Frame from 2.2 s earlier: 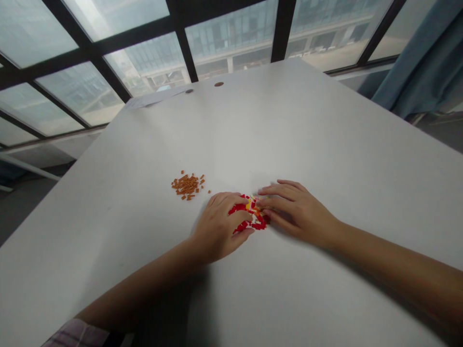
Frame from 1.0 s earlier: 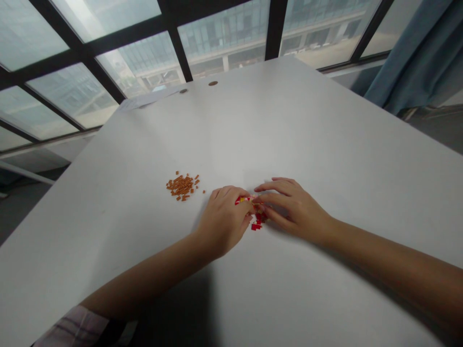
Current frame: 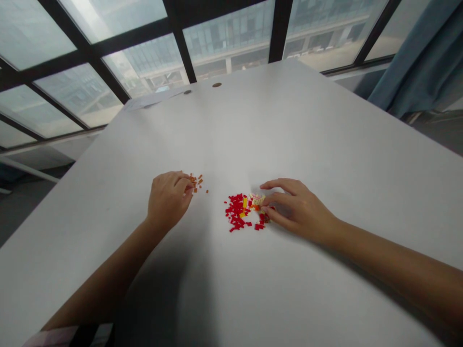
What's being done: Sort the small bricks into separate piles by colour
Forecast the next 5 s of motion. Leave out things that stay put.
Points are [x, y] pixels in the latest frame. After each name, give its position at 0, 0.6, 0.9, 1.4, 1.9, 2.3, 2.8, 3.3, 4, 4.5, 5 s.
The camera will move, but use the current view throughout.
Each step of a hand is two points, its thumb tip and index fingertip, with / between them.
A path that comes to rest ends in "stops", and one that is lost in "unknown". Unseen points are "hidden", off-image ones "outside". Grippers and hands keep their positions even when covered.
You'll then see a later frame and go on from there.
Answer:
left hand: [191, 186]/[192, 188] [194, 187]/[193, 192] [234, 210]/[235, 209] [246, 229]/[247, 208] [245, 227]/[243, 201] [244, 223]/[243, 207] [243, 216]/[244, 214] [240, 213]/[241, 212] [193, 182]/[191, 172] [241, 220]/[242, 218] [219, 199]/[219, 199]
right hand: [266, 207]/[264, 207] [265, 207]/[260, 207] [263, 208]/[259, 206] [262, 208]/[260, 207] [265, 208]/[262, 206] [262, 206]/[259, 206] [253, 216]/[249, 217] [251, 217]/[242, 215] [269, 217]/[264, 219] [258, 216]/[254, 218] [265, 210]/[262, 211]

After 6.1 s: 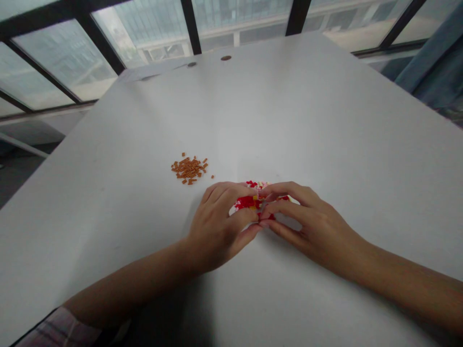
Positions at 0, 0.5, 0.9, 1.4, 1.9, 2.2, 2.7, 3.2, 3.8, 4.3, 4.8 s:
left hand: [260, 221]/[256, 218] [206, 180]/[207, 181] [200, 173]/[199, 170] [262, 216]/[262, 216] [204, 172]/[205, 174] [205, 174]/[203, 164] [262, 217]/[258, 216] [222, 185]/[222, 187] [200, 179]/[199, 173] [234, 241]/[242, 230] [229, 231]/[239, 221]
right hand: [267, 216]/[263, 218] [284, 208]/[280, 209] [279, 209]/[278, 211] [272, 212]/[267, 213] [281, 212]/[277, 212] [279, 216]/[275, 216] [271, 213]/[264, 212] [285, 206]/[273, 201] [295, 210]/[279, 193] [280, 218]/[264, 197] [302, 225]/[277, 208]

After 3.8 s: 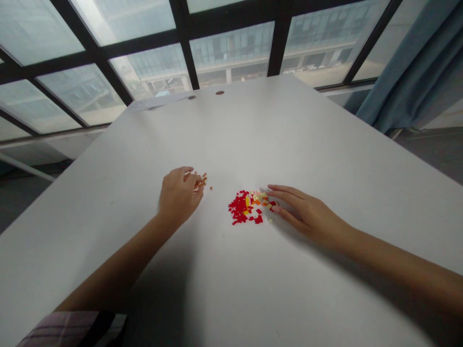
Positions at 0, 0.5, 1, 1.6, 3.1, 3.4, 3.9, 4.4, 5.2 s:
pile of brown bricks: [199, 180] [199, 180] [199, 180] [199, 180] [190, 182] stops
left hand: [202, 186]/[201, 182] [230, 233]/[236, 224] [226, 226]/[234, 217] [224, 226]/[232, 216] [185, 168]/[190, 165] [174, 173]/[179, 168] [180, 189]/[179, 174] [193, 196]/[182, 173] [184, 196]/[172, 176]
right hand: [274, 206]/[264, 195] [265, 213]/[252, 199] [281, 217]/[263, 207] [254, 197]/[234, 190] [262, 196]/[243, 195] [262, 196]/[243, 194] [262, 196]/[243, 195] [263, 198]/[244, 197] [272, 199]/[253, 197]

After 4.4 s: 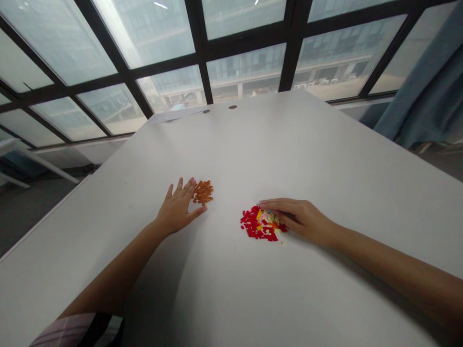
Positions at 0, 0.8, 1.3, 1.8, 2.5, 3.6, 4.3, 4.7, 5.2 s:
small pale yellow brick: hidden hidden hidden hidden hidden [261, 195] [240, 182] stops
left hand: [206, 205]/[196, 182] [197, 204]/[187, 185] [218, 211]/[213, 187] [238, 250]/[251, 227] [236, 248]/[249, 232] [240, 249]/[250, 234] [236, 246]/[249, 232] [239, 247]/[250, 237] [239, 248]/[251, 237]
right hand: [277, 213]/[257, 210] [286, 214]/[267, 210] [293, 219]/[275, 216] [282, 218]/[267, 219] [268, 202]/[264, 206] [262, 194]/[263, 199] [258, 183]/[253, 183] [269, 214]/[266, 218] [271, 216]/[269, 220]

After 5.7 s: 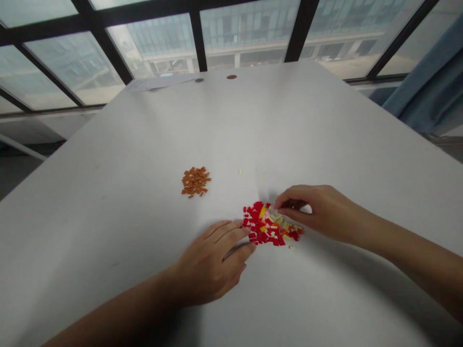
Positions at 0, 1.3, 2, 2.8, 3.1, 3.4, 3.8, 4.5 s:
small pale yellow brick: [274, 209] [241, 172] [241, 172] [241, 172] hidden hidden hidden hidden
small pale yellow brick: hidden hidden [266, 208] [252, 174] [240, 170] stops
right hand: [280, 210]/[274, 212] [258, 178]/[251, 179] [270, 207]/[269, 211] [257, 177]/[254, 177] [245, 171]/[238, 168] [258, 191]/[254, 194] [269, 207]/[264, 209] [271, 206]/[266, 210]

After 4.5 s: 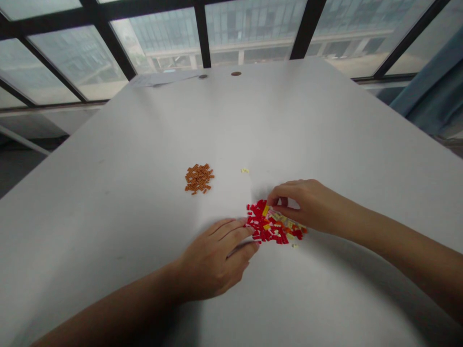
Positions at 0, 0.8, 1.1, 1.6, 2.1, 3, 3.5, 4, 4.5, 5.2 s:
small pale yellow brick: [270, 206] [250, 167] [247, 170] hidden hidden hidden hidden hidden hidden hidden
small pale yellow brick: hidden hidden hidden hidden hidden hidden hidden [271, 209] [250, 169] [251, 171]
right hand: [275, 205]/[270, 209] [253, 166]/[253, 166] [260, 165]/[261, 166] [285, 219]/[279, 221] [281, 206]/[277, 209] [279, 210]/[271, 213] [279, 215]/[275, 217] [279, 213]/[272, 213] [255, 168]/[253, 168] [275, 212]/[269, 216]

